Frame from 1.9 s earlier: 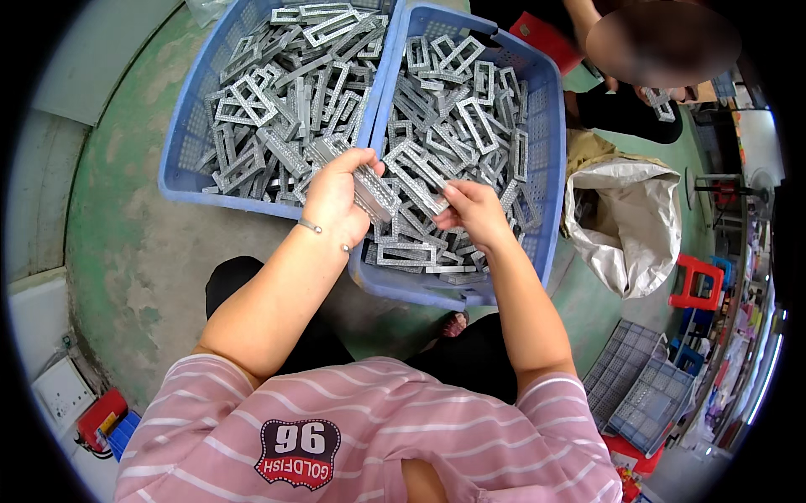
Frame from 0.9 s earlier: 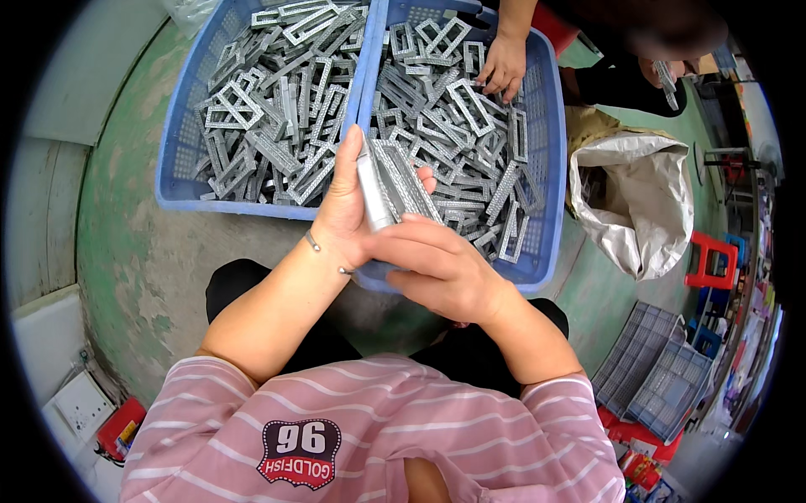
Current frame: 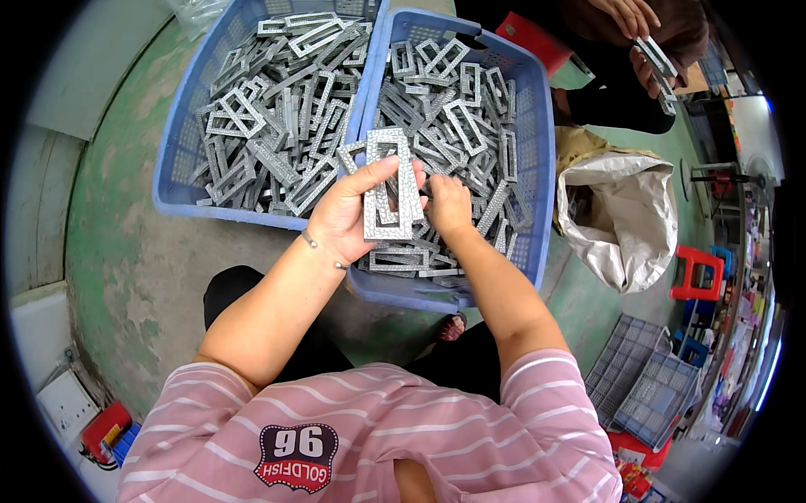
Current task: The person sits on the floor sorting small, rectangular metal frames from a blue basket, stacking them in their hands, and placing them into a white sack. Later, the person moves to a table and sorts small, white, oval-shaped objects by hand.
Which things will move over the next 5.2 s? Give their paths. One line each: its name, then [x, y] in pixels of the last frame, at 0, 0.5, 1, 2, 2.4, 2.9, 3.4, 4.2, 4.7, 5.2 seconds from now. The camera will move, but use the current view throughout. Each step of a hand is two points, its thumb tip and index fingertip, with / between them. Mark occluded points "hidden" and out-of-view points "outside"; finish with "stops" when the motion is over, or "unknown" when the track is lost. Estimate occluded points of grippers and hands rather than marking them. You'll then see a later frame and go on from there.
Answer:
stack of metal frames: [388, 184] [381, 168] [388, 188] [401, 203] [402, 210] [390, 182] [400, 205] [354, 167] [399, 201] [390, 193]
rectangular metal frame: hidden hidden [494, 184] [494, 182] [439, 209] [442, 201] hidden hidden hidden hidden
rectangular metal frame: hidden hidden hidden hidden hidden hidden hidden [439, 192] [476, 193] [450, 185]
left hand: [380, 154]/[408, 157] [360, 143]/[396, 133] [399, 172]/[413, 167] [411, 187]/[422, 186] [408, 176]/[427, 180] [429, 211]/[427, 182] [425, 216]/[427, 201] [326, 141]/[363, 129] [395, 182]/[421, 161] [393, 177]/[412, 150]
right hand: [429, 203]/[434, 186] [432, 194]/[436, 188] [521, 178]/[498, 179] [510, 179]/[488, 178] [459, 213]/[462, 195] [476, 198]/[470, 168] [431, 238]/[423, 199] [448, 209]/[457, 201] [487, 209]/[495, 198] [484, 187]/[473, 182]

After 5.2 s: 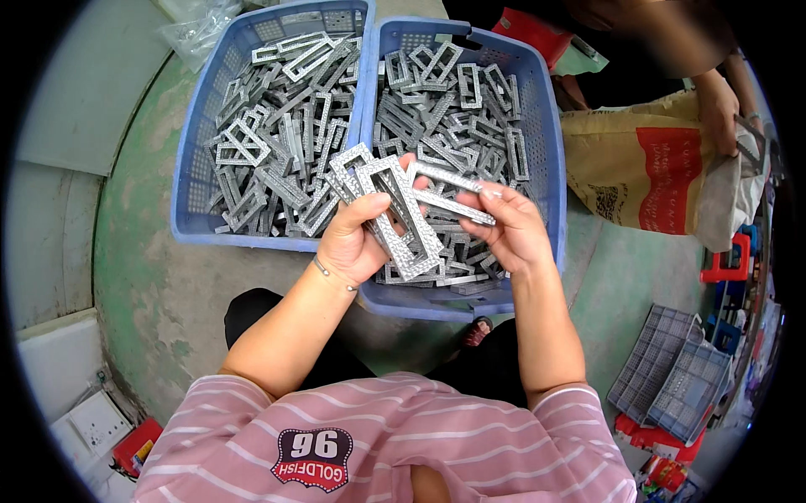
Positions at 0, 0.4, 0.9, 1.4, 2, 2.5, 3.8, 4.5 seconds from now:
stack of metal frames: [385, 210] [390, 214] [397, 206] [346, 192] [361, 198] [368, 204] [372, 213] [402, 210]
rectangular metal frame: [451, 192] [409, 194] [415, 203] hidden hidden hidden hidden hidden
rectangular metal frame: hidden hidden hidden hidden [431, 187] [438, 192] [462, 187] [443, 196]
left hand: [384, 195]/[405, 163] [367, 191]/[406, 179] [400, 201]/[414, 187] [292, 175]/[355, 147] [322, 170]/[372, 158] [334, 173]/[381, 160] [343, 179]/[394, 170] [398, 200]/[413, 181]
right hand: [485, 191]/[474, 187] [444, 242]/[431, 224] [419, 236]/[431, 193] [425, 203]/[431, 186] [439, 203]/[448, 197] [453, 224]/[455, 212] [478, 222]/[495, 176] [429, 249]/[444, 169]

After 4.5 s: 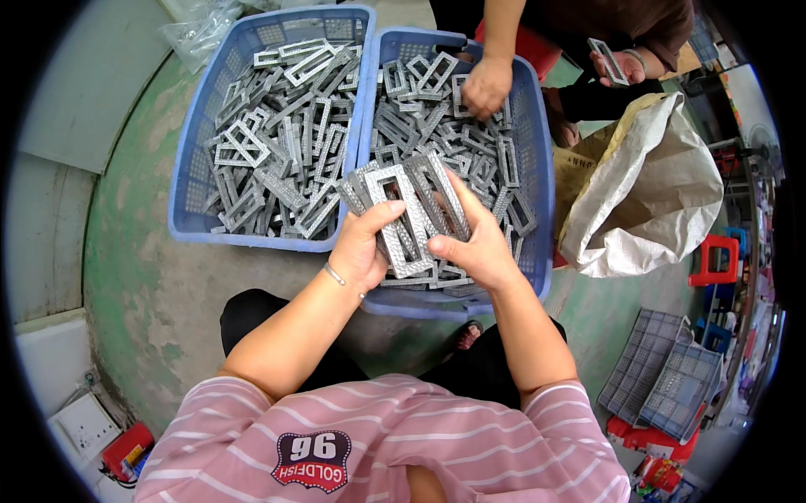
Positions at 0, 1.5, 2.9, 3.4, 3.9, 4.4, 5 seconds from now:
stack of metal frames: [401, 211] [593, 200] hidden hidden hidden hidden hidden
white woven sack: [640, 186] [610, 197] [609, 188] stops
stack of metal frames: hidden hidden hidden hidden [515, 217] [466, 212] [468, 217]
left hand: [399, 201]/[412, 183] [622, 150]/[600, 148] [368, 187]/[375, 183] [368, 192]/[376, 188] [400, 195]/[406, 192] [443, 232]/[439, 198] [417, 211]/[443, 219]
right hand: [429, 245]/[442, 173] [637, 198]/[637, 204] [497, 252]/[502, 251] [500, 193]/[515, 187] [518, 223]/[533, 219] [507, 224]/[517, 209] [499, 218]/[501, 196]

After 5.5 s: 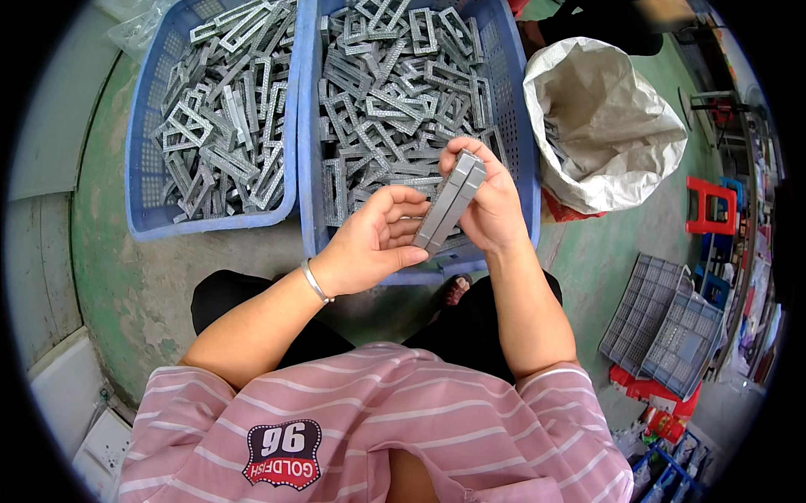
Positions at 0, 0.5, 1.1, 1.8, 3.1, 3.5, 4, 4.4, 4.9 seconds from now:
stack of metal frames: [450, 202] [431, 210] [413, 194] [404, 159] [315, 156] [291, 157] [326, 186] [327, 174] [340, 185]
rectangular metal frame: hidden hidden hidden hidden hidden hidden [394, 156] [411, 151] [402, 165]
left hand: [421, 252]/[425, 199] [428, 254]/[422, 206] [394, 230]/[384, 166] [344, 154]/[373, 143] [308, 122]/[321, 112] [284, 123]/[296, 117] [356, 167]/[353, 152] [360, 171]/[350, 136] [355, 172]/[357, 146]
right hand: [460, 169]/[451, 143] [433, 182]/[424, 155] [459, 155]/[427, 178] [435, 191]/[444, 145] [424, 163]/[424, 160] [412, 220]/[414, 208] [421, 183]/[425, 161] [430, 167]/[434, 162] [444, 157]/[451, 149]

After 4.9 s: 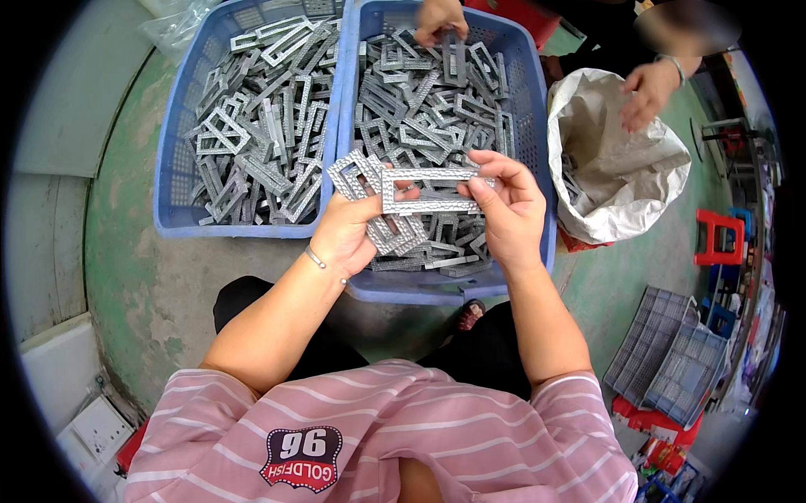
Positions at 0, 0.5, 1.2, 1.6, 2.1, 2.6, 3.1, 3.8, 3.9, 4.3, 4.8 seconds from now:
stack of metal frames: [377, 205] [370, 197] [366, 186] [360, 188] [365, 190] [387, 196] [372, 187] [343, 182] [346, 179] [352, 190] [359, 191]
rectangular metal frame: [436, 191] [365, 184] hidden hidden hidden hidden hidden hidden hidden hidden hidden
rectangular metal frame: hidden hidden [460, 186] [450, 177] [442, 186] [406, 196] [376, 166] [344, 159] [347, 156] [358, 168] [367, 165]
rectangular metal frame: hidden hidden hidden hidden hidden hidden hidden [476, 116] [481, 119] [446, 183] [449, 168]
left hand: [392, 195]/[393, 171] [373, 180]/[386, 170] [365, 165]/[375, 164] [362, 170]/[374, 161] [368, 170]/[381, 166] [394, 189]/[406, 189] [357, 176]/[397, 160] [319, 155]/[369, 155] [320, 150]/[371, 144] [332, 164]/[382, 154] [354, 164]/[391, 148]
right hand: [474, 186]/[481, 180] [491, 166]/[495, 155] [489, 195]/[491, 192] [485, 200]/[480, 184] [484, 194]/[493, 173] [392, 285]/[377, 289] [478, 191]/[477, 183] [508, 119]/[511, 106] [517, 131]/[522, 117] [487, 203]/[488, 194] [500, 178]/[501, 148]

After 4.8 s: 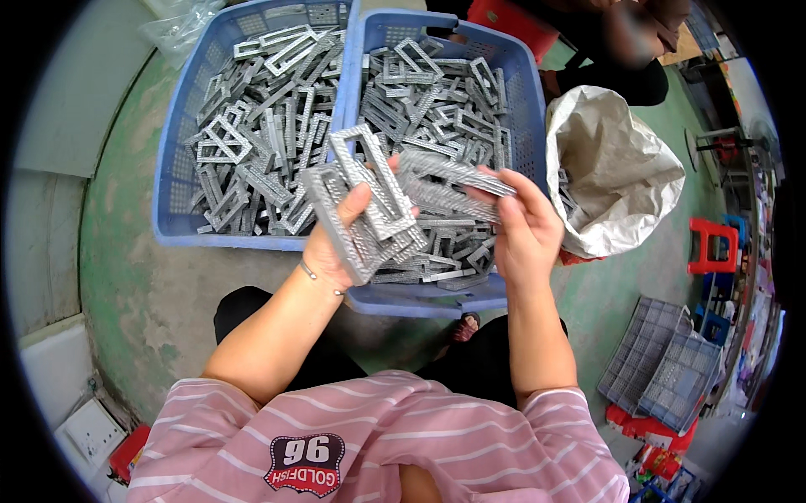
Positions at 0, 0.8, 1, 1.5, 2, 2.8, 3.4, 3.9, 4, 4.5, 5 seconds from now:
white woven sack: [613, 171] [613, 171] [613, 171] [613, 171] [609, 173] [593, 168] stops
stack of metal frames: [363, 205] [420, 214] [433, 220] [602, 242] [576, 200] hidden hidden hidden hidden hidden hidden
rectangular metal frame: hidden hidden hidden hidden hidden [440, 215] [423, 217] [296, 192] [278, 196] [346, 213] [361, 237]
rectangular metal frame: hidden hidden hidden hidden hidden hidden hidden hidden hidden [428, 213] [387, 217]
left hand: [362, 180]/[396, 164] [439, 269]/[423, 201] [445, 287]/[419, 195] [363, 196]/[360, 164] [335, 177]/[332, 157] [338, 181]/[342, 170] [364, 193]/[412, 199] [239, 154]/[323, 153] [229, 157]/[311, 165] [334, 181]/[366, 175] [365, 182]/[394, 189]
right hand: [502, 197]/[504, 168] [427, 235]/[407, 208] [446, 226]/[411, 200] [627, 253]/[603, 215] [614, 183]/[605, 190] [452, 218]/[462, 209] [450, 229]/[458, 216] [408, 195]/[405, 179] [401, 216]/[400, 201] [434, 215]/[421, 218] [405, 239]/[402, 206]

